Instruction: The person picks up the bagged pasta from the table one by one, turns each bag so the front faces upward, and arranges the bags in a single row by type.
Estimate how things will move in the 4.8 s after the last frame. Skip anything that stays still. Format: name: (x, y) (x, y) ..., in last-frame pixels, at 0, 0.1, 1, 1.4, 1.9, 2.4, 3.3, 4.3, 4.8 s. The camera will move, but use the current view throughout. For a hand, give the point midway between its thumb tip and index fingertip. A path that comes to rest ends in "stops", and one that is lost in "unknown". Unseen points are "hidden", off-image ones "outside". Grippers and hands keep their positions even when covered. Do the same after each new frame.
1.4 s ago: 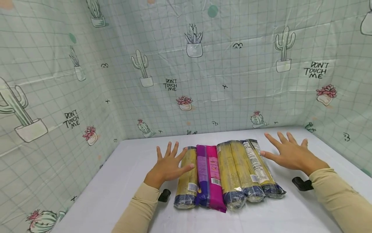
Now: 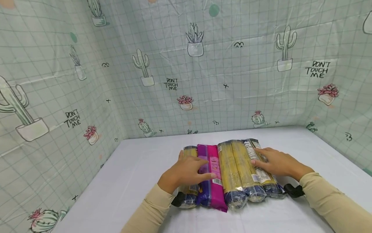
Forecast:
spaghetti bag with dark blue ends and round logo: (262, 167) (262, 167) (262, 167) (262, 167) (263, 166) (262, 165) (258, 146) (260, 143) (264, 147)
left hand: (213, 168) (217, 170) (242, 177) (246, 178) (252, 178) (260, 183) (260, 160) (264, 164) (271, 170)
right hand: (252, 155) (253, 155) (253, 156) (253, 156) (257, 155) (260, 154) (262, 138) (263, 132) (263, 134)

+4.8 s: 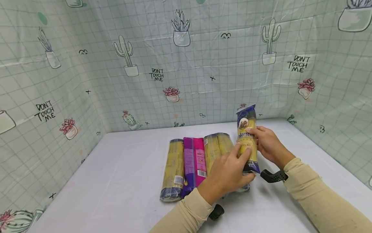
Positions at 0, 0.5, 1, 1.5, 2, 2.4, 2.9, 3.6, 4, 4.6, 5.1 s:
spaghetti bag with dark blue ends and round logo: (247, 139) (249, 138) (252, 137) (253, 140) (253, 142) (256, 146) (258, 148) (261, 148) (259, 148) (257, 149) (255, 152)
left hand: (253, 160) (254, 156) (251, 150) (251, 153) (251, 156) (255, 160) (258, 159) (263, 157) (262, 155) (261, 155) (259, 158)
right hand: (247, 127) (249, 126) (251, 125) (252, 126) (253, 128) (255, 129) (262, 126) (263, 127) (260, 130) (258, 134) (255, 139)

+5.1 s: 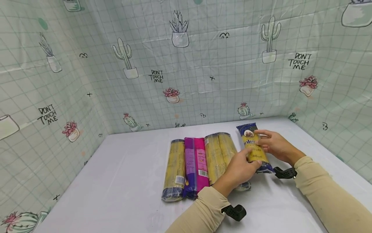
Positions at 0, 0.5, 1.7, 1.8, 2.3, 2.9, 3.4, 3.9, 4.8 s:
left hand: (258, 153) (259, 156) (262, 165) (263, 166) (264, 162) (259, 165) (246, 165) (242, 170) (244, 183)
right hand: (254, 136) (255, 138) (255, 141) (255, 141) (259, 139) (256, 137) (248, 138) (240, 141) (235, 147)

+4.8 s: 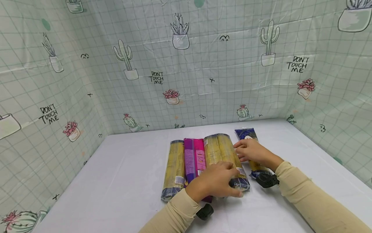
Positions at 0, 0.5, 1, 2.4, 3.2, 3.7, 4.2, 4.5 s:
La Sicilia spaghetti bag with navy label: (231, 161) (231, 161) (231, 161) (234, 156) (236, 158) (236, 157) (238, 154) (239, 152)
left hand: (242, 183) (242, 184) (239, 181) (239, 172) (243, 172) (245, 173) (243, 171) (243, 169)
right hand: (234, 148) (234, 149) (234, 149) (237, 145) (236, 145) (237, 145) (240, 141) (242, 138)

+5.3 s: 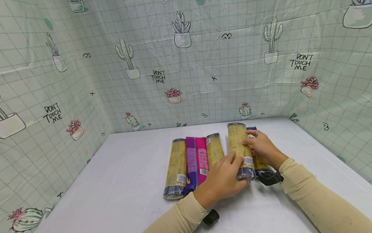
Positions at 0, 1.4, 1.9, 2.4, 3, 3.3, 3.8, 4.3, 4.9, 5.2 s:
La Sicilia spaghetti bag with navy label: (241, 150) (242, 141) stops
left hand: (245, 170) (246, 157) (245, 155) stops
right hand: (244, 135) (248, 125) (245, 124) (250, 125) (252, 121) (253, 121) (253, 121) (252, 123) stops

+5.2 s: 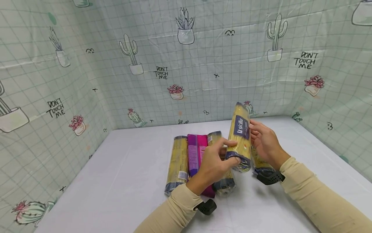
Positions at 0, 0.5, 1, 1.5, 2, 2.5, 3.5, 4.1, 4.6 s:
La Sicilia spaghetti bag with navy label: (241, 136) (245, 138) (247, 138) (249, 138) (245, 140) (245, 142) (243, 145) (244, 145) (243, 148)
left hand: (238, 150) (244, 155) (245, 153) (244, 149) (241, 147) (240, 148) (241, 148) (246, 153) (242, 153)
right hand: (251, 121) (252, 121) (252, 119) (254, 118) (251, 119) (250, 120) (246, 128) (248, 129) (248, 134)

